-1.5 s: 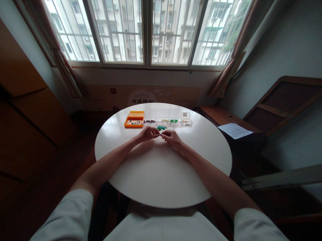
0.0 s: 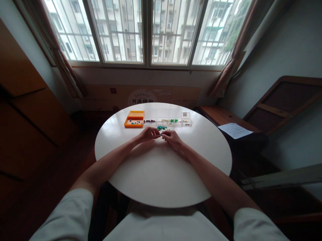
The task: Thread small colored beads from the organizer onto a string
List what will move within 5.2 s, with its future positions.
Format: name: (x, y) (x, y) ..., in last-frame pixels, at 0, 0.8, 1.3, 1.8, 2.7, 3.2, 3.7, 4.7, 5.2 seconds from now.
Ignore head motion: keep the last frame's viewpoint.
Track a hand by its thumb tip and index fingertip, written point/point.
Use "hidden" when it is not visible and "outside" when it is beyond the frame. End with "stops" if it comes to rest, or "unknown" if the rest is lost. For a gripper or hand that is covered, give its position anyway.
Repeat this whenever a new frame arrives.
small colored bead: (160, 135) (160, 135) (160, 135) (160, 135) (160, 135) (139, 121) (140, 122) hidden hidden
left hand: (160, 136)/(159, 137) (159, 136)/(160, 136) (159, 136)/(160, 136) (159, 136)/(160, 136) (160, 136)/(160, 136) (139, 120)/(139, 121) (141, 122)/(140, 122) (156, 137)/(158, 135) (156, 136)/(158, 136)

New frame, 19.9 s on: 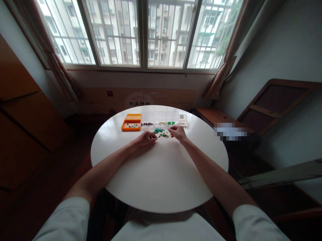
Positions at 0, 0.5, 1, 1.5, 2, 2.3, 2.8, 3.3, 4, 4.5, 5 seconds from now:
small green bead: (169, 129) (173, 121) hidden hidden hidden hidden hidden hidden hidden hidden hidden
small reddish bead: hidden hidden hidden (166, 136) (165, 136) (163, 135) (158, 136) stops
left hand: (157, 140)/(157, 141) (156, 140)/(157, 141) (155, 139)/(156, 137) (152, 138)/(151, 136) (152, 138)/(152, 138) (152, 137)/(153, 138) (159, 136)/(158, 137) stops
right hand: (168, 130)/(168, 130) (172, 120)/(172, 122) (170, 132)/(169, 132) (168, 135)/(170, 138) (166, 135)/(169, 139) (162, 135)/(165, 139) (157, 137)/(157, 138) stops

